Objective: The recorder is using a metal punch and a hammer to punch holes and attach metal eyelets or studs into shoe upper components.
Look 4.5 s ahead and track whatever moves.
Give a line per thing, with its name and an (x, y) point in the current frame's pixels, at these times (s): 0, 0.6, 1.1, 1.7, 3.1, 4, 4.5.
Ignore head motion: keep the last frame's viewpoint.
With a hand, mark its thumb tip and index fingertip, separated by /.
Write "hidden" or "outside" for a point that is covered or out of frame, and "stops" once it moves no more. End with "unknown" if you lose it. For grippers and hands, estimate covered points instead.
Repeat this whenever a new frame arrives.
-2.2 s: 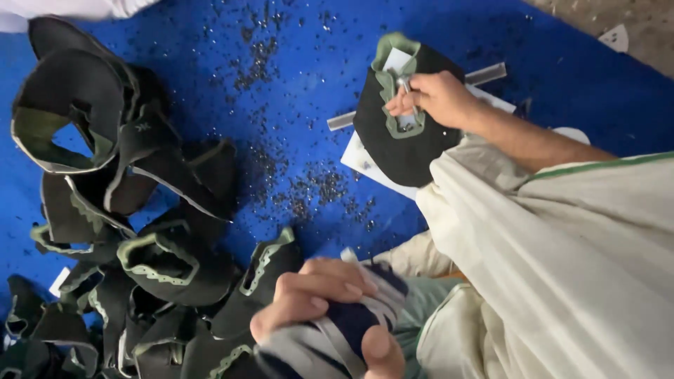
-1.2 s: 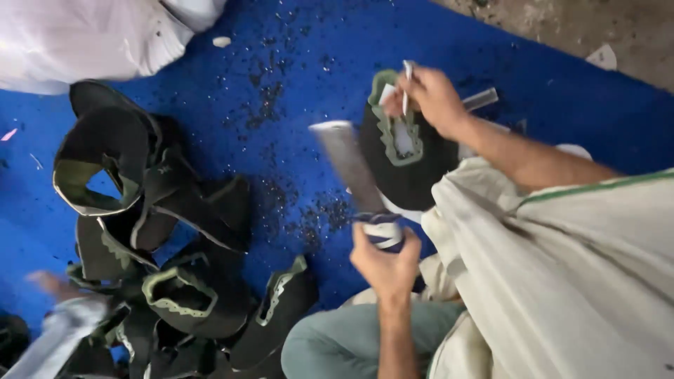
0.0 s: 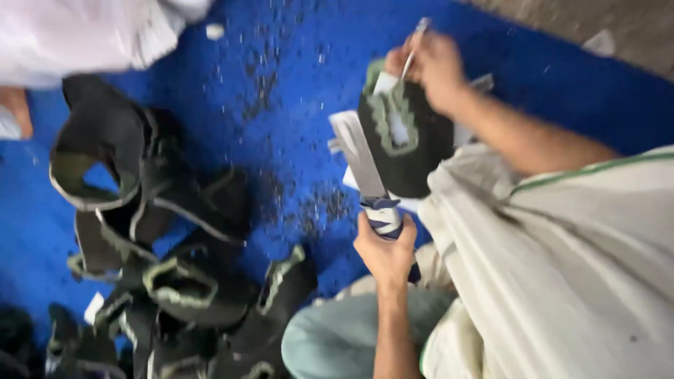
metal punch: (414, 49) (383, 130) (378, 109) (379, 100) hidden (427, 84) outside
flat metal bar hammer with cloth-wrapped handle: (372, 193) (350, 315) (327, 320) (336, 289) (375, 158) (408, 293) (408, 293)
left hand: (408, 216)/(386, 212) (402, 271)/(366, 258) (384, 271)/(336, 258) (381, 234)/(342, 234) (399, 188)/(377, 191) (352, 133)/(335, 127) unknown
right hand: (405, 61)/(399, 66) (379, 138)/(374, 134) (374, 116)/(373, 121) (373, 106)/(371, 112) (373, 110)/(366, 102) (433, 100)/(419, 90) outside

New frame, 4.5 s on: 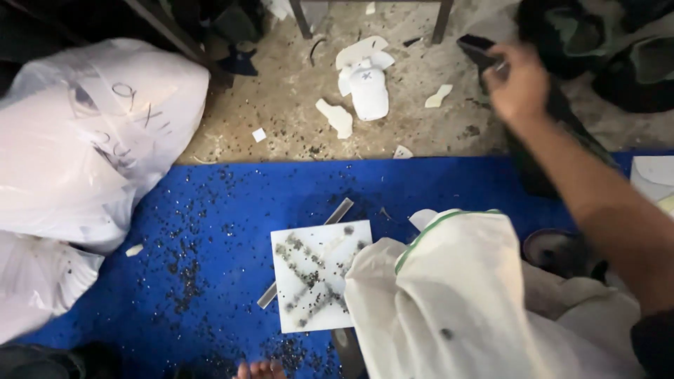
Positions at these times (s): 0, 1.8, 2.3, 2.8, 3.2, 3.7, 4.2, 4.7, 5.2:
metal punch: (500, 69) hidden (560, 210) (417, 318) outside (361, 237) (342, 168) (274, 234) (282, 237)
black shoe upper with green trim: hidden (485, 198) (485, 198) (389, 311) outside outside outside (262, 338) (255, 309)
black shoe upper with green trim: hidden (312, 185) (312, 185) (312, 185) (312, 185) (312, 185) (312, 185) (292, 185) (230, 229)
black shoe upper with green trim: hidden (370, 250) (370, 250) (370, 250) (370, 250) (376, 267) (318, 182) (304, 199) (304, 199)
right hand: (481, 81)/(486, 61) (614, 279)/(628, 268) (550, 218)/(545, 211) unknown

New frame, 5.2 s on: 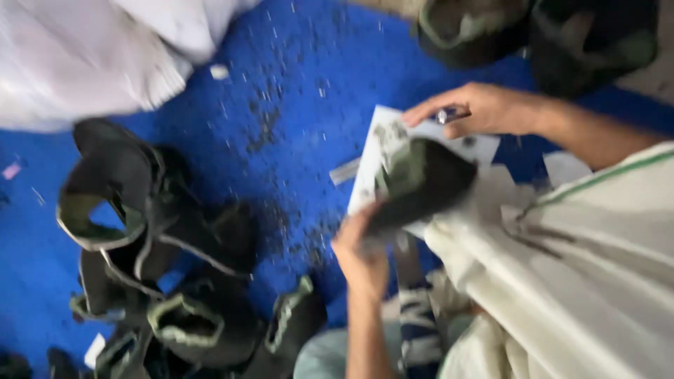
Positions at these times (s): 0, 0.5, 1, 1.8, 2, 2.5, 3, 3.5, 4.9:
metal punch: (449, 114) (424, 134) (428, 195) (399, 147) (398, 157) (409, 142) (397, 140) (391, 126) (394, 112)
flat metal bar hammer with cloth-wrapped handle: (416, 305) (416, 305) (410, 304) (397, 301) (351, 279) (382, 241) (346, 377) (347, 249) (304, 356)
black shoe upper with green trim: (416, 187) (398, 157) (392, 171) stops
left hand: (379, 220)/(377, 198) (362, 198)/(376, 172) (410, 245)/(409, 214) (419, 326)/(377, 280) (405, 323)/(319, 264) (411, 263)/(392, 257) (429, 317)/(388, 314) (396, 265)/(371, 266) (384, 274)/(350, 278)
right hand: (438, 131)/(416, 114) (437, 135)/(402, 122) (438, 192)/(419, 176) (400, 160)/(395, 159) (401, 164)/(385, 160) (405, 147)/(400, 153) (397, 142)/(394, 146) (391, 110)/(388, 120) (391, 106)/(386, 113)

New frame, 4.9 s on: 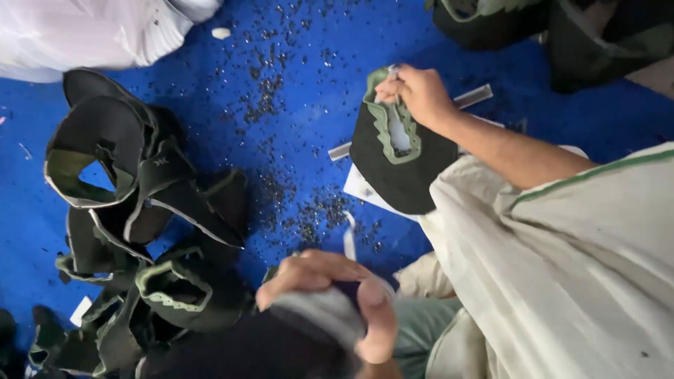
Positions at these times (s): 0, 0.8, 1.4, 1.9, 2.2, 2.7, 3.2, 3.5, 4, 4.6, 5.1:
metal punch: (394, 81) (368, 127) (367, 115) (367, 100) (369, 118) (367, 105) (359, 94) (369, 102) (477, 70) (446, 94) (448, 180)
flat metal bar hammer with cloth-wrapped handle: (295, 332) (243, 358) (277, 245) (324, 223) (336, 237) (324, 283) (295, 353) (367, 210) (419, 315) stops
black shoe upper with green trim: (402, 144) (402, 144) (402, 144) (402, 144) (402, 144) (402, 144) (402, 144) (402, 144) (402, 144) (18, 183) (48, 323)
left hand: (376, 251)/(341, 255) (362, 296)/(320, 299) (367, 251)/(339, 250) (387, 231)/(363, 228) (386, 216)/(365, 216) (370, 218)/(348, 222) (370, 243)/(340, 243) (396, 232)/(375, 221) (389, 233)/(358, 218) (269, 222)/(254, 218) (407, 210)/(405, 203)
right hand: (391, 75)/(385, 82) (365, 134)/(363, 138) (361, 111)/(357, 119) (360, 118)/(358, 121) (370, 122)/(361, 121) (365, 109)/(359, 109) (360, 97)/(359, 100) (360, 111)/(356, 106) (484, 55)/(465, 53) (445, 83)/(428, 103) (432, 205)/(421, 198)

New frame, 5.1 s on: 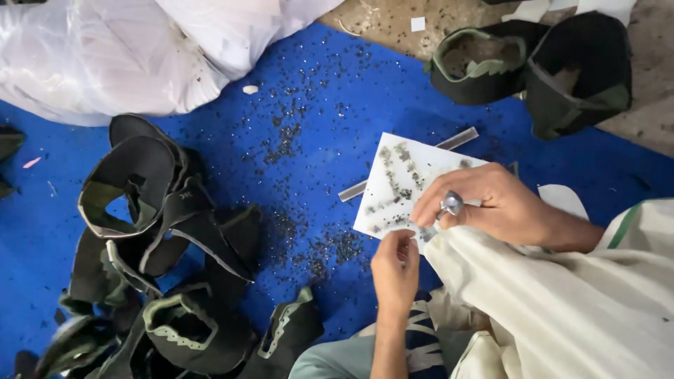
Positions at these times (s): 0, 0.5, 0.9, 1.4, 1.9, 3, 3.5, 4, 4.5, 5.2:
metal punch: (450, 205) (454, 211) (459, 217) (460, 204) (462, 208) (440, 182) (454, 186) (451, 189) (450, 171) (481, 59)
black shoe upper with green trim: (481, 63) (481, 63) (481, 63) (481, 63) (481, 63) (481, 63) (481, 63) (481, 63) (481, 63) (466, 60)
left hand: (413, 241)/(411, 234) (432, 248)/(430, 239) (434, 249)/(428, 242) (432, 247)/(432, 239) (433, 249)/(433, 240) (434, 251)/(433, 241) (435, 253)/(434, 244) (432, 253)/(432, 244) (428, 253)/(427, 244) (419, 250)/(418, 239)
right hand: (434, 226)/(426, 220) (439, 233)/(435, 223) (445, 234)/(436, 230) (468, 200)/(454, 224) (477, 202)/(461, 228) (434, 177)/(429, 195) (445, 170)/(441, 190) (440, 174)/(438, 198) (447, 162)/(437, 179) (462, 74)/(474, 55)

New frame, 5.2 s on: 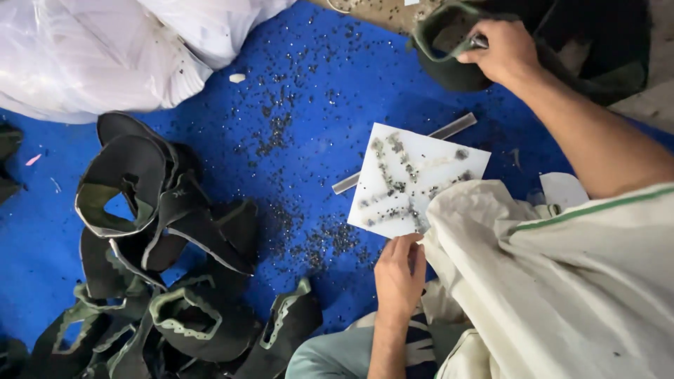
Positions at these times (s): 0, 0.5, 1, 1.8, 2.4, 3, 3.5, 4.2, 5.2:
metal punch: (479, 42) (401, 157) (465, 183) (447, 178) (461, 120) (466, 115) (468, 183) (438, 163) (444, 172)
black shoe upper with green trim: (463, 45) (424, 219) (393, 212) (401, 163) (405, 169) (408, 161) (408, 147) (406, 152) (415, 149)
left hand: (419, 248)/(418, 237) (392, 235)/(405, 205) (361, 214)/(362, 208) (392, 221)/(408, 185) (366, 197)/(342, 184) (383, 186)/(362, 176) (493, 287)/(507, 272) (514, 306)/(525, 298) (440, 240)/(434, 218)
right hand: (460, 59)/(472, 37) (389, 169)/(389, 180) (450, 206)/(437, 174) (453, 177)/(423, 163) (465, 126)/(449, 116) (456, 126)/(451, 127) (458, 192)/(451, 182) (438, 167)/(415, 157) (440, 173)/(421, 166)

